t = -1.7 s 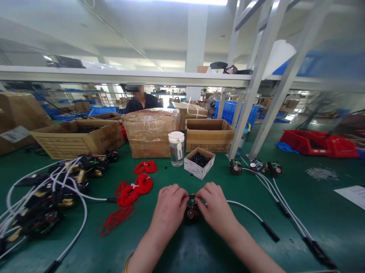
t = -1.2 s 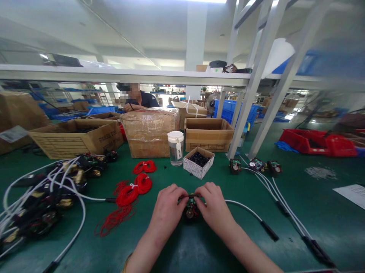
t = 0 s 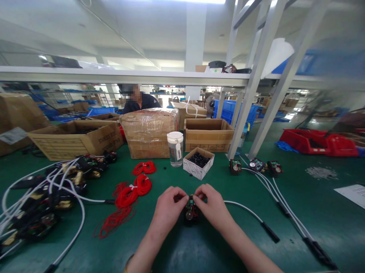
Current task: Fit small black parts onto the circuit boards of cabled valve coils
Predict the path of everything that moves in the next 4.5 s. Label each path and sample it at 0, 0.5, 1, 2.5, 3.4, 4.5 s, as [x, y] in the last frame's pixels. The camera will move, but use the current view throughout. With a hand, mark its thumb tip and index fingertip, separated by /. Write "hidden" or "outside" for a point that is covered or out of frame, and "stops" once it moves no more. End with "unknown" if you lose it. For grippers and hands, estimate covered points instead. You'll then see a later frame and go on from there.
small black plastic part: hidden hidden hidden hidden [200, 156] [215, 186]
left hand: [186, 197]/[187, 200] [185, 198]/[186, 200] [183, 205]/[186, 198] [183, 232]/[183, 196] [191, 210]/[189, 195] [193, 210]/[189, 195]
right hand: [196, 197]/[196, 199] [198, 199]/[196, 199] [201, 208]/[195, 198] [195, 160]/[197, 157] [198, 157]/[200, 155] [218, 186]/[211, 183]

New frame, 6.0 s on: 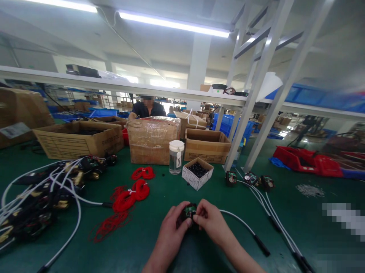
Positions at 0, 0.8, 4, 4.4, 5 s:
black valve coil with circuit board and white cable: [190, 213] [208, 199] [237, 177] stops
black valve coil with circuit board and white cable: [35, 226] hidden hidden [149, 242] [181, 223]
left hand: [189, 221]/[190, 206] [206, 209]/[206, 189] unknown
right hand: [195, 219]/[197, 216] [240, 211]/[237, 209] unknown

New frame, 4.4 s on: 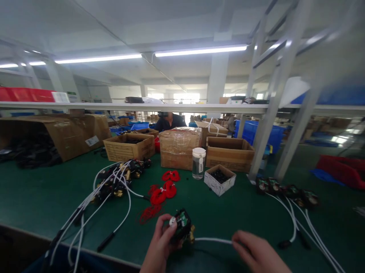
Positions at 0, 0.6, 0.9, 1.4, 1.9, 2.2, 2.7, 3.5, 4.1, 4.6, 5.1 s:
black valve coil with circuit board and white cable: [181, 225] [204, 219] stops
short thin red wire: hidden hidden hidden hidden hidden [157, 207] [173, 202] [206, 213] [210, 223] [206, 208] [206, 206]
left hand: [177, 220]/[171, 219] [206, 232]/[199, 206] [208, 228]/[204, 204] [204, 225]/[200, 203] [157, 215]/[159, 217] [156, 210]/[158, 213] [175, 198]/[172, 202] [197, 204]/[207, 215] [205, 225]/[207, 227] [202, 208]/[202, 211] [201, 207]/[201, 210]
right hand: [230, 243]/[228, 249] [223, 195]/[223, 198] [224, 198]/[222, 198] [224, 200]/[223, 194] [225, 207]/[223, 198] [227, 207]/[224, 199] [218, 203]/[214, 204] [207, 215]/[208, 215] [217, 227]/[214, 227] [212, 211]/[210, 212] [213, 208]/[211, 211]

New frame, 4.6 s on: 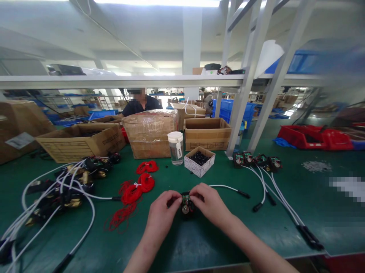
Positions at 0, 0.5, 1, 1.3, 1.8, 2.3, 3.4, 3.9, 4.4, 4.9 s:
left hand: [180, 199]/[182, 201] [180, 197]/[180, 199] [182, 196]/[179, 196] [183, 196]/[178, 197] [182, 196]/[178, 200] [184, 194]/[183, 195] [181, 201]/[182, 192] [185, 215]/[182, 193] [185, 219]/[182, 193] [184, 221]/[181, 194]
right hand: [193, 198]/[191, 199] [193, 194]/[191, 198] [192, 193]/[191, 196] [193, 194]/[191, 195] [195, 196]/[191, 196] [189, 194]/[190, 194] [194, 198]/[190, 194] [199, 214]/[190, 193] [195, 211]/[194, 189] [193, 158]/[195, 156]

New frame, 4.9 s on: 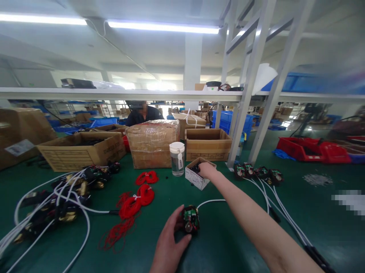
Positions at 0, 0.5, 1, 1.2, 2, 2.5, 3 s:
small black plastic part: hidden [200, 166] [214, 197] [217, 207] [208, 219] [197, 223] [193, 217]
left hand: [186, 239]/[182, 208] [187, 240]/[184, 208] [191, 235]/[187, 207] [194, 233]/[191, 209] [193, 235]/[192, 209] [192, 237]/[192, 209] [192, 238]/[193, 209]
right hand: [195, 169]/[196, 167] [198, 165]/[200, 165] [217, 194]/[213, 199] [220, 204]/[216, 207] [208, 218]/[208, 216] [203, 224]/[197, 226] [202, 220]/[198, 227]

